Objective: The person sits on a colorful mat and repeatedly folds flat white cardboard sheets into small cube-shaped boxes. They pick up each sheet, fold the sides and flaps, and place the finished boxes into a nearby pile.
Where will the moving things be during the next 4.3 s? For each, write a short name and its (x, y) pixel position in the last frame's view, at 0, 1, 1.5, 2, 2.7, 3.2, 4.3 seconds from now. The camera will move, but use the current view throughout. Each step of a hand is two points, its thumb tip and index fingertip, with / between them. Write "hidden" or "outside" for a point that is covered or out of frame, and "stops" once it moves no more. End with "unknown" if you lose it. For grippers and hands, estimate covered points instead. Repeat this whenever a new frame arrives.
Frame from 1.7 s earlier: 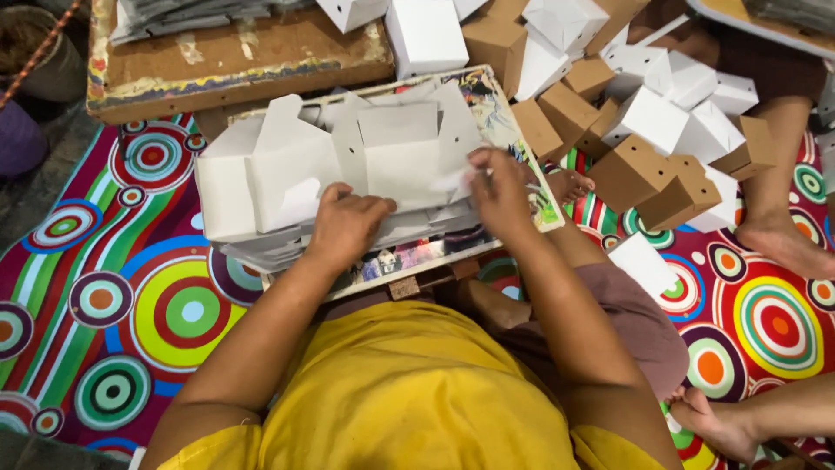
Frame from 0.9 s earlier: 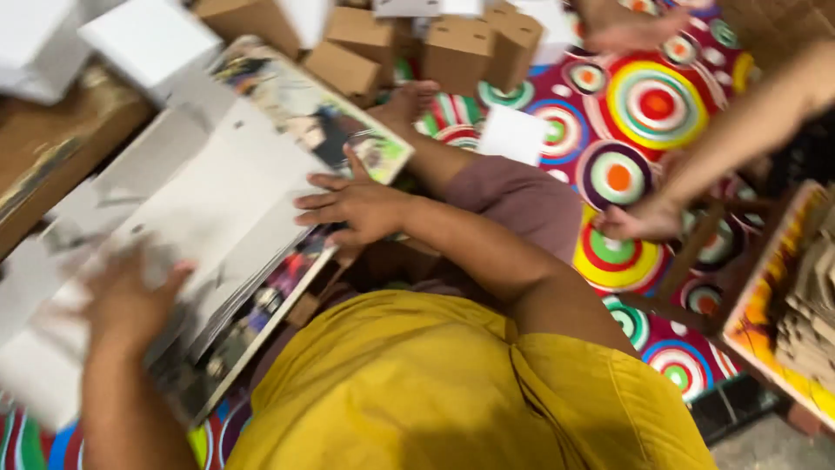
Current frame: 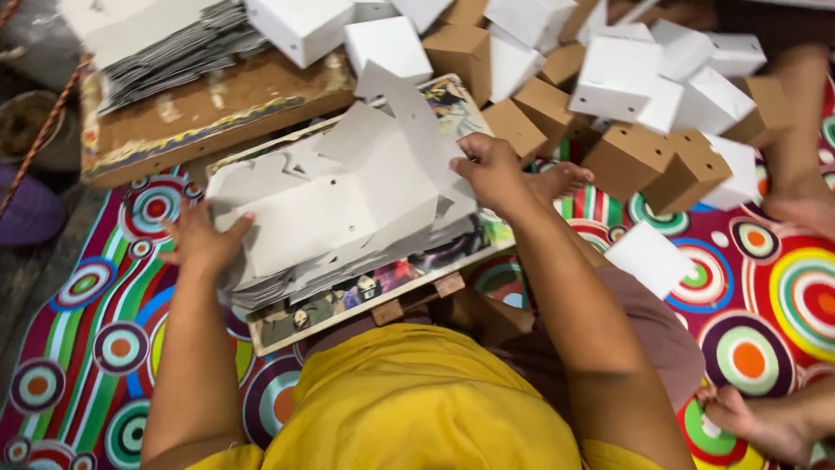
white die-cut cardboard sheet: (346, 183) (139, 155) (333, 155) (476, 190) stops
white cardboard box: (650, 258) (650, 258) (650, 258) (650, 258) (611, 219) (612, 214) (364, 223)
left hand: (254, 217)/(208, 201) (238, 188)/(204, 167) (201, 217)/(195, 211) unknown
right hand: (453, 162)/(451, 151) (490, 136)/(493, 125) (461, 155)/(463, 146) (598, 198)/(614, 184) (602, 235)/(635, 232) (621, 231)/(629, 229) (454, 257)/(472, 215)

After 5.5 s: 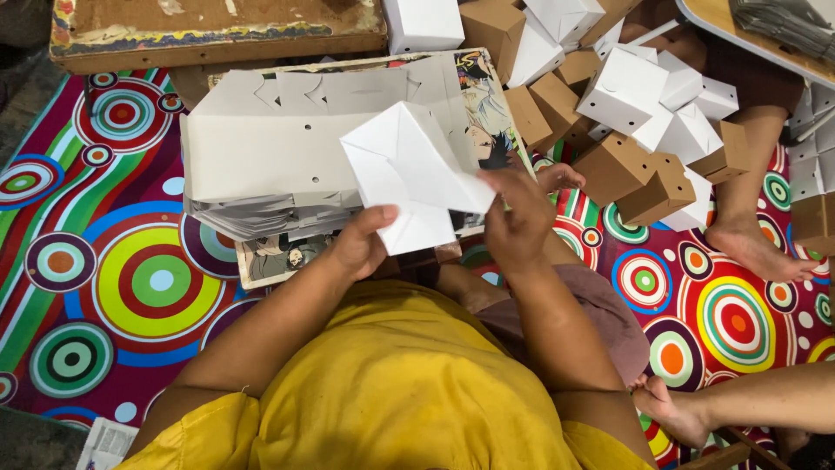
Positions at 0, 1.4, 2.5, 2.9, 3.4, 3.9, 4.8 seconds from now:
white cardboard box: (411, 176) (422, 162) (341, 121) (344, 127) (372, 116) (374, 156) (286, 121)
left hand: (396, 204)/(423, 189) (344, 192)/(429, 207) (424, 192)/(430, 158) (375, 167)/(375, 173) (343, 165)/(340, 165) (338, 184)/(331, 121) outside
right hand: (492, 195)/(471, 181) (492, 183)/(495, 175) (393, 177)/(398, 174) (448, 152)/(449, 154) (455, 158)/(449, 166) (434, 192)/(432, 130) (493, 140)/(499, 115)

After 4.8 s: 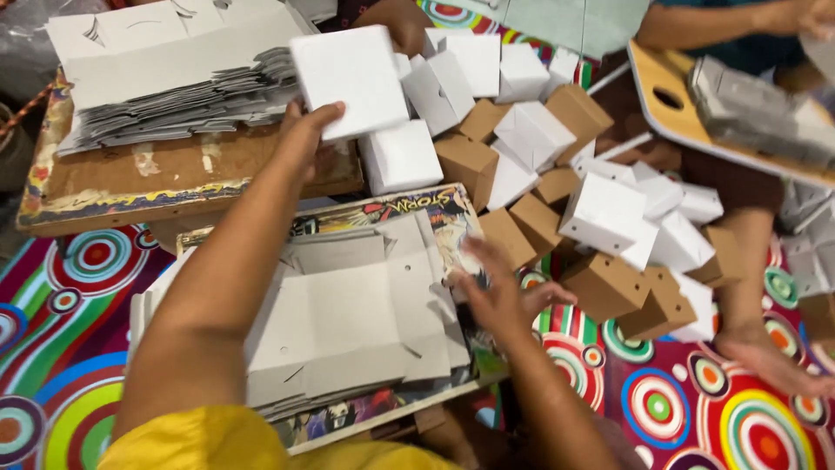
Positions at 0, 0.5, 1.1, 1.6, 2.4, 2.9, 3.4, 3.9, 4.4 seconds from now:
white cardboard box: (348, 82) (363, 260) (366, 276) (362, 299) (351, 285) (342, 300) (387, 300) (379, 278) (323, 262)
left hand: (350, 107)/(308, 98) (339, 242)/(342, 195) (313, 272)/(363, 250) (347, 297)/(380, 275) (338, 309)/(363, 286) (337, 325)/(370, 287) (312, 305)/(377, 294) (302, 307)/(367, 299) (326, 296)/(347, 274)
right hand: (454, 277)/(458, 251) (406, 284)/(406, 286) (417, 314)/(413, 313) (421, 312)/(421, 303) (426, 308)/(422, 298) (423, 318)/(412, 303) (467, 271)/(467, 270) (420, 322)/(429, 315) (367, 317)/(378, 275)

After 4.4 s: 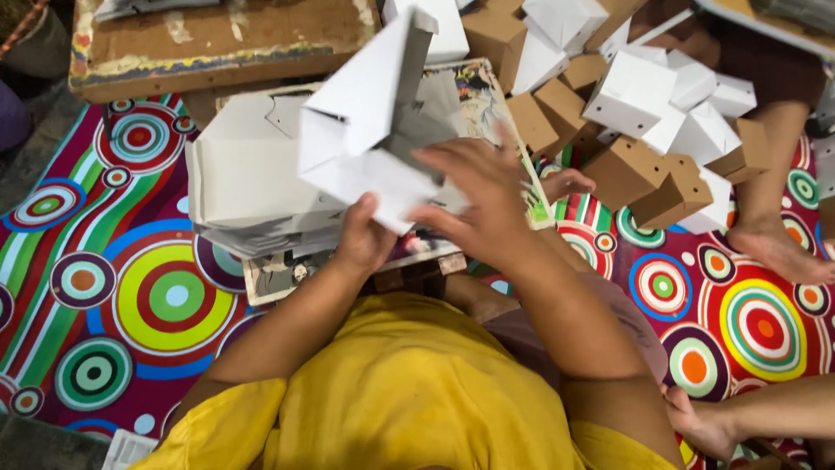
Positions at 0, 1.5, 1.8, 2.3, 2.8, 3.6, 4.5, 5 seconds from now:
white cardboard box: (372, 131) (343, 151) (376, 151) (290, 134) stops
white cardboard box: (630, 94) (630, 94) (630, 94) (635, 74) (503, 109) (489, 124) (465, 127) (459, 120)
left hand: (362, 195)/(381, 176) (293, 229)/(298, 207) (341, 178)/(341, 133) (340, 243)/(328, 176) (429, 106)/(455, 120) (464, 205)/(443, 102) (418, 130)/(411, 106) (385, 123)/(405, 102)
right hand: (412, 199)/(423, 155) (442, 205)/(426, 199) (463, 202)/(445, 196) (578, 87)/(655, 80) (500, 218)/(548, 111) (535, 165)/(536, 141) (500, 198)/(512, 214) (499, 185)/(515, 173)

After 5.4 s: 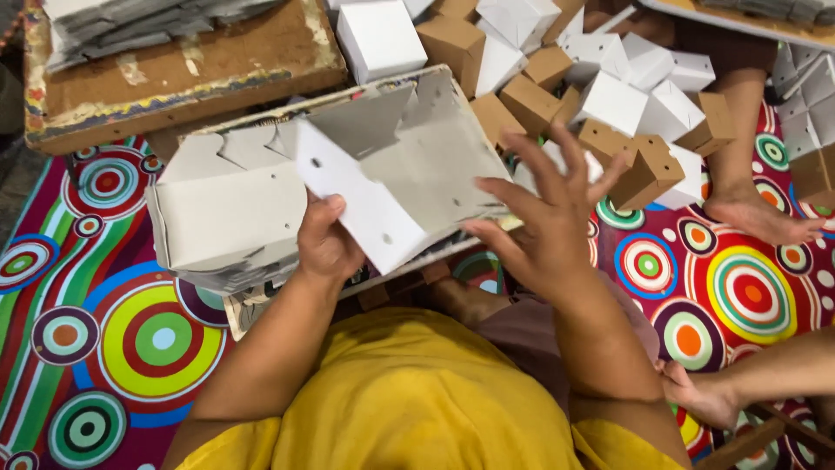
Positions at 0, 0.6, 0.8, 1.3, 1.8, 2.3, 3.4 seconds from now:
white cardboard box: (398, 183) (454, 254) (448, 158) (319, 181) (300, 189) (287, 198) (287, 198)
small white cardboard box: (558, 167) (558, 167) (558, 167) (558, 167) (558, 167) (558, 167) (472, 226)
left hand: (340, 202)/(347, 173) (407, 263)/(387, 184) (365, 179)/(381, 159) (379, 233)/(366, 200) (356, 203)/(353, 204) (384, 278)/(389, 233) (463, 276)/(422, 160)
right hand: (467, 219)/(479, 190) (551, 202)/(539, 203) (661, 113)/(648, 120) (390, 204)/(391, 201) (396, 220)/(392, 219) (506, 181)/(502, 175) (496, 256)/(493, 192)

